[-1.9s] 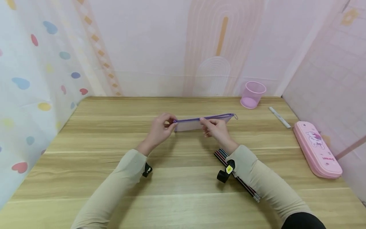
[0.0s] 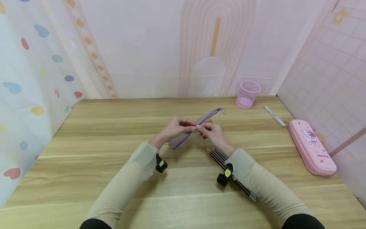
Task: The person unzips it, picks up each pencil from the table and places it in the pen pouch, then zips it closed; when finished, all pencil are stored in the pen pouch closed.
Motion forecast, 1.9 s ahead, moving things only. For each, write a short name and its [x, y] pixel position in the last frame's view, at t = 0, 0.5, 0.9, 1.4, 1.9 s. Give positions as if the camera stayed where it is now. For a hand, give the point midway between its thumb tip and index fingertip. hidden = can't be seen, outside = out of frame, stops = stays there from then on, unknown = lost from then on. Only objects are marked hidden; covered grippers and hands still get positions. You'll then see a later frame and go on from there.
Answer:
right hand: [188, 128] [188, 132] [194, 138] [204, 139] [231, 169]

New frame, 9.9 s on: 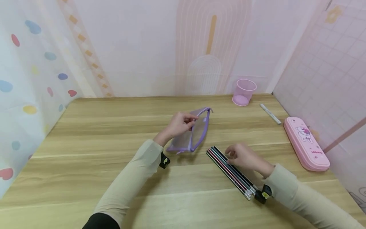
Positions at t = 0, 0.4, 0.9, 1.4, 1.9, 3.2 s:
black striped pencil: hidden [237, 168] [237, 167] [232, 147] [222, 134] [205, 132]
right hand: [217, 158] [225, 165] [224, 163] [221, 144] [212, 131] [195, 126]

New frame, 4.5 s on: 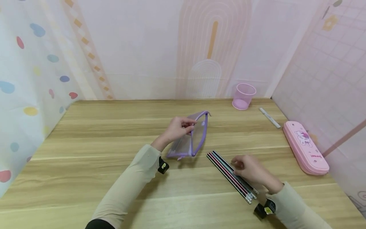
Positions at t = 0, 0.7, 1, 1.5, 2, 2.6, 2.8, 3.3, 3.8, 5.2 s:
dark blue striped pencil: [234, 173] [234, 173] [235, 173] [228, 141] [211, 137] [203, 136] [202, 137] hidden hidden hidden
teal striped pencil: [232, 175] [232, 175] [232, 175] [232, 175] [232, 175] [232, 175] [232, 175] [232, 175] [232, 175] [231, 161]
right hand: [222, 167] [225, 173] [224, 170] [218, 140] [202, 134] [194, 133] [193, 133] [199, 136] [221, 168] [221, 161]

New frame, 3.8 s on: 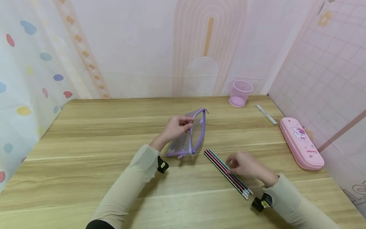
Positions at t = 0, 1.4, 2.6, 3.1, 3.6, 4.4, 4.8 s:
teal striped pencil: [230, 172] [228, 159] [207, 133] [205, 135] [202, 136] hidden hidden
left hand: [185, 123] [184, 124] [183, 120] [189, 125] stops
right hand: [217, 166] [218, 158] [197, 130] [195, 131] [193, 132] [203, 141] [218, 172]

